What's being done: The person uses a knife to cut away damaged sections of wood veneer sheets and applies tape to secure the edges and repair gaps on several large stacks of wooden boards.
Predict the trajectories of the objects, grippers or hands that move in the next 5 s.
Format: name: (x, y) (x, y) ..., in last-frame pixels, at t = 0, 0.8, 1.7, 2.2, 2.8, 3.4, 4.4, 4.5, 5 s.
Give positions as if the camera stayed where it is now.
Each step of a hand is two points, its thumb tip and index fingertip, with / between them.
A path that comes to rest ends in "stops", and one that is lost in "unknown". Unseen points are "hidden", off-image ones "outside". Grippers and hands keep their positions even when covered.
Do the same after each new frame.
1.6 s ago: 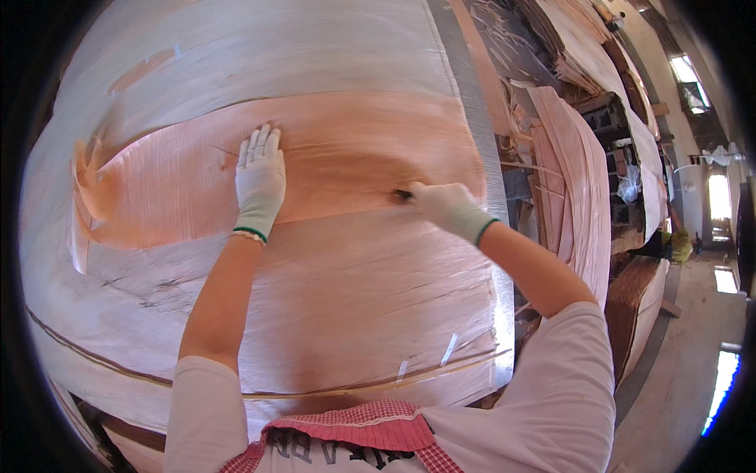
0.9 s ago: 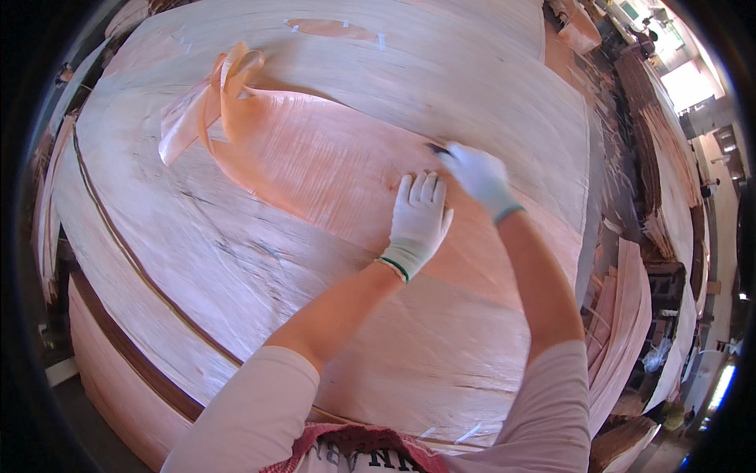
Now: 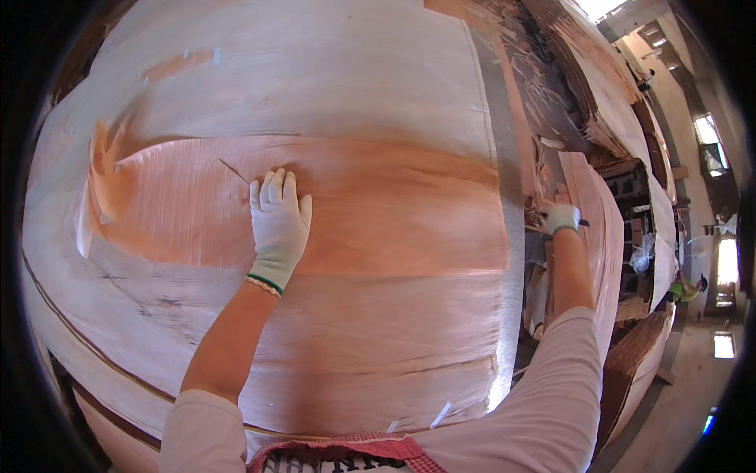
black utility knife: (543, 215) (411, 222) (422, 222) (418, 168) (223, 310) (130, 294) (102, 240) (114, 242) (135, 294)
long curled orange veneer sheet: (301, 207) (210, 198) (167, 289) (175, 297) (164, 282) (138, 275) (150, 297) (146, 307) (135, 291)
left hand: (303, 196)/(290, 174) (165, 235)/(172, 215) (145, 330)/(144, 320) (168, 341)/(169, 331) (121, 291)/(115, 287) (117, 290)/(107, 278) (122, 292)/(121, 286) (114, 293)/(110, 287) (109, 296)/(100, 286)
right hand: (543, 203)/(546, 200) (398, 220)/(406, 211) (403, 210)/(412, 204) (404, 176)/(423, 184) (223, 322)/(229, 304) (130, 299)/(137, 288) (90, 220)/(93, 227) (97, 221)/(105, 225) (142, 310)/(148, 300)

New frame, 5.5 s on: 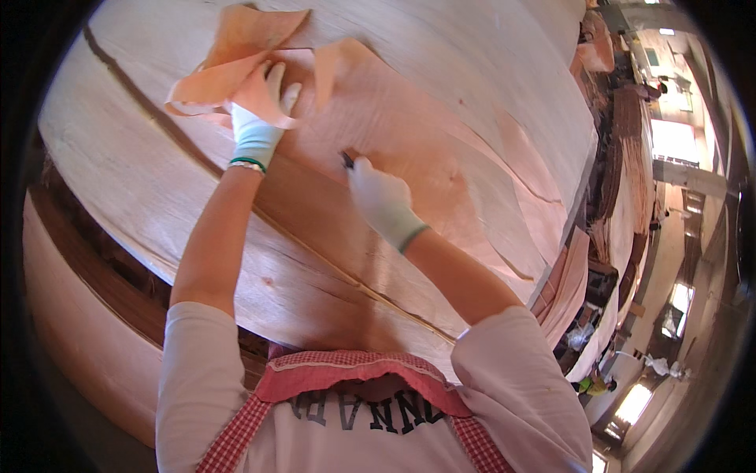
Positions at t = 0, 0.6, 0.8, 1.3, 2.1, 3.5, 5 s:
black utility knife: (348, 160) (479, 197) (342, 94) (394, 112) (484, 118) (317, 89) hidden
long curled orange veneer sheet: (372, 130) (371, 128) (338, 136) (362, 141) (385, 137) (319, 102) (440, 446)
left hand: (295, 83)/(279, 64) (296, 89)/(281, 66) (299, 93)/(274, 59) (296, 94)/(274, 56) (299, 93)/(299, 87) (307, 118)/(302, 118) (432, 412)/(436, 407)
right hand: (354, 175)/(365, 175) (478, 203)/(477, 192) (353, 106)/(359, 100) (399, 124)/(405, 120) (471, 128)/(478, 123) (331, 103)/(346, 83) (464, 440)/(463, 439)

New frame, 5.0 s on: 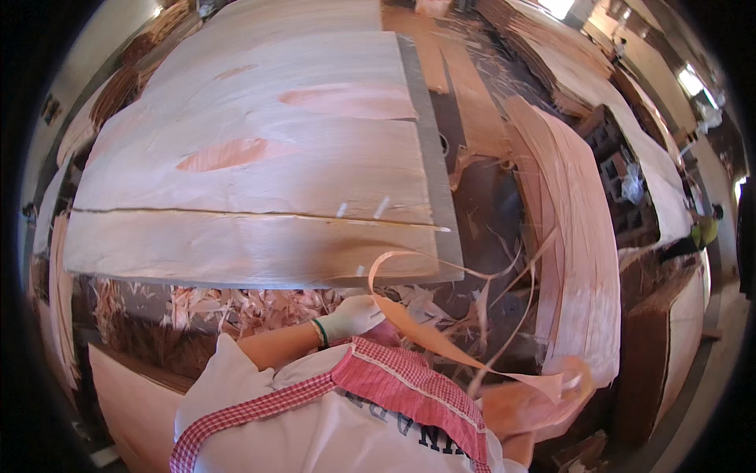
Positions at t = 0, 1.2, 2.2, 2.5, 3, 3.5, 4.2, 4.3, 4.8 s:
black utility knife: hidden (522, 203) (490, 121) (455, 98) (482, 72) (484, 82) (465, 86) (453, 87) (432, 139)
long curled orange veneer sheet: (496, 384) (505, 208) (458, 127) (458, 127) (458, 127) (458, 127) (458, 127) (458, 127) hidden
white tape strip: hidden hidden hidden (445, 98) (478, 75) (480, 79) (455, 105) (436, 115) (427, 148)
left hand: (386, 314)/(392, 307) (485, 192)/(482, 191) (424, 118)/(418, 124) (465, 100)/(461, 100) (478, 85)/(474, 87) (485, 78)/(481, 82) (444, 125)/(443, 126) (428, 150)/(426, 151) (434, 182)/(434, 186)
right hand: (563, 367)/(566, 369) (522, 207)/(523, 203) (485, 121)/(485, 127) (451, 99)/(455, 105) (484, 67)/(481, 68) (486, 82)/(482, 82) (462, 87)/(460, 88) (449, 91)/(446, 92) (430, 143)/(427, 144)

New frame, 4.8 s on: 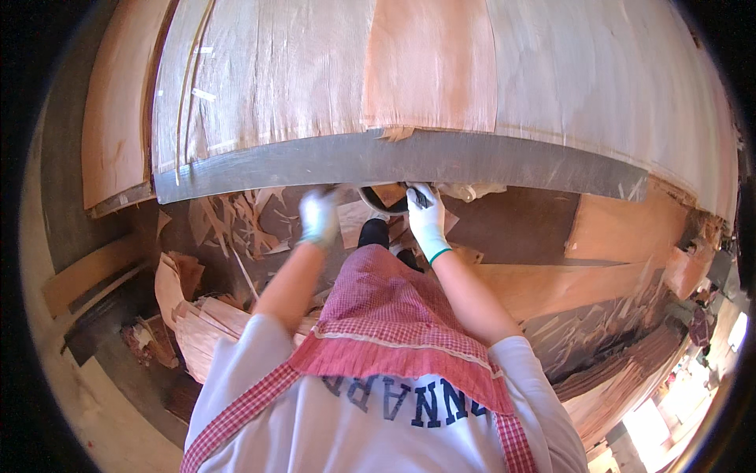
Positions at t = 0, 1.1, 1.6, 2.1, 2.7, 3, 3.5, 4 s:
black utility knife: (419, 197) hidden outside outside (558, 72) (437, 57) outside outside
white tape strip: (404, 187) (634, 169) outside outside (596, 39) (548, 43) (458, 22) (456, 23)
left hand: (338, 190)/(337, 191) (535, 52)/(529, 33) outside outside (370, 69)/(334, 47) (386, 91)/(348, 73) (386, 54)/(375, 30) (399, 10)/outside
right hand: (409, 191)/(411, 187) (696, 135)/(695, 139) outside outside (552, 82)/(551, 82) (438, 63)/(440, 62) (387, 7)/(406, 8) outside

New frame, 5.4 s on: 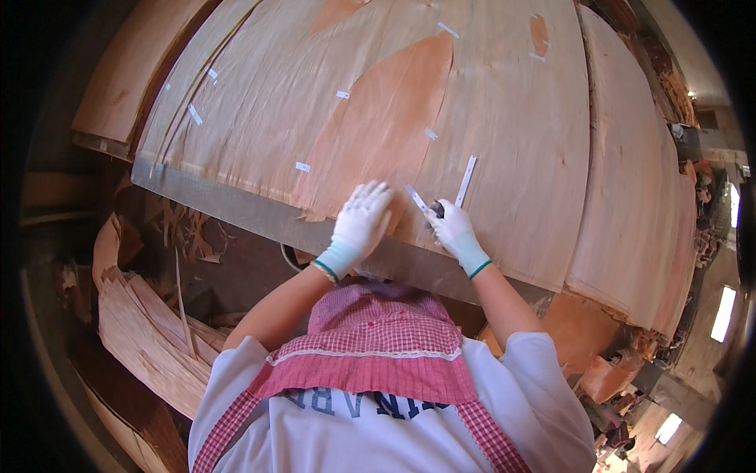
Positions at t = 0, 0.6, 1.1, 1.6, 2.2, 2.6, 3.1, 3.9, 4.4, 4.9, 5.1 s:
black utility knife: (437, 210) (445, 208) (424, 226) (475, 262) (456, 263) (490, 256) (540, 382) (403, 333) (147, 249) (111, 193) (99, 171)
white tape strip: (465, 183) (470, 182) (460, 207) (448, 244) (443, 253) (449, 257) (503, 379) (382, 340) (143, 252) (114, 217) (96, 178)
pale veneer offcut: hidden hidden hidden hidden (354, 228) (227, 317) (222, 277) (220, 206) (220, 206) hidden hidden
left hand: (391, 213)/(395, 189) (409, 218)/(414, 193) (397, 238)/(403, 212) (322, 224)/(308, 213) (298, 283)/(299, 283) (193, 337)/(189, 334) (263, 207)/(264, 189) (213, 453)/(222, 418) unknown
right hand: (425, 210)/(429, 215) (431, 209)/(434, 214) (413, 230)/(414, 234) (463, 231)/(464, 245) (446, 234)/(444, 243) (489, 224)/(487, 218) (545, 373)/(541, 372) (386, 321)/(387, 319) (141, 255)/(146, 252) (107, 198)/(110, 198) (96, 175)/(98, 175)

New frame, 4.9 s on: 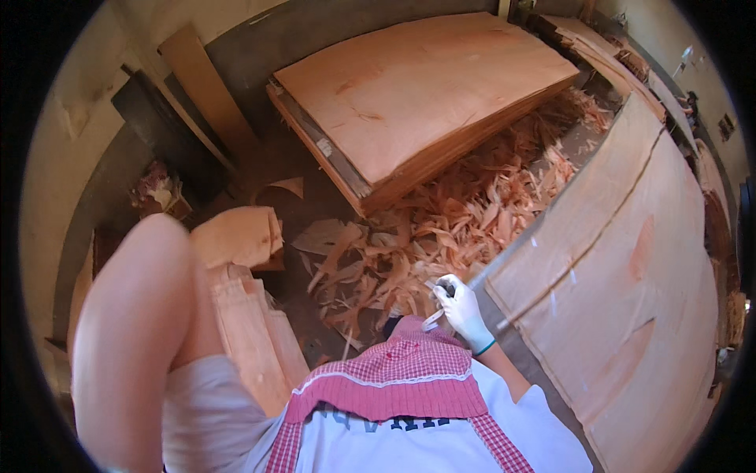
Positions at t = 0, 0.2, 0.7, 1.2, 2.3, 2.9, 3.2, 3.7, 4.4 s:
black utility knife: (446, 287) (422, 232) (462, 212) (444, 165) (478, 132) (457, 144) (449, 137) (448, 130) (537, 115)
white tape strip: (433, 315) (408, 232) (451, 210) (422, 166) (468, 134) (452, 148) (434, 145) (434, 134) (519, 112)
thin veneer scrap: (366, 116) (366, 116) (367, 109) (347, 140) (324, 183) hidden hidden hidden hidden
left hand: outside (305, 187)/(372, 213) (384, 124)/(384, 122) (355, 159)/(353, 159) (307, 146)/(304, 151) (298, 131)/(296, 133) (306, 119)/(303, 121) (315, 157)/(309, 161) (452, 89)/(450, 91)
right hand: (435, 286)/(434, 286) (415, 232)/(413, 232) (451, 207)/(453, 213) (435, 163)/(436, 167) (470, 134)/(472, 137) (453, 148)/(454, 149) (444, 140)/(445, 142) (443, 131)/(444, 133) (530, 111)/(530, 113)

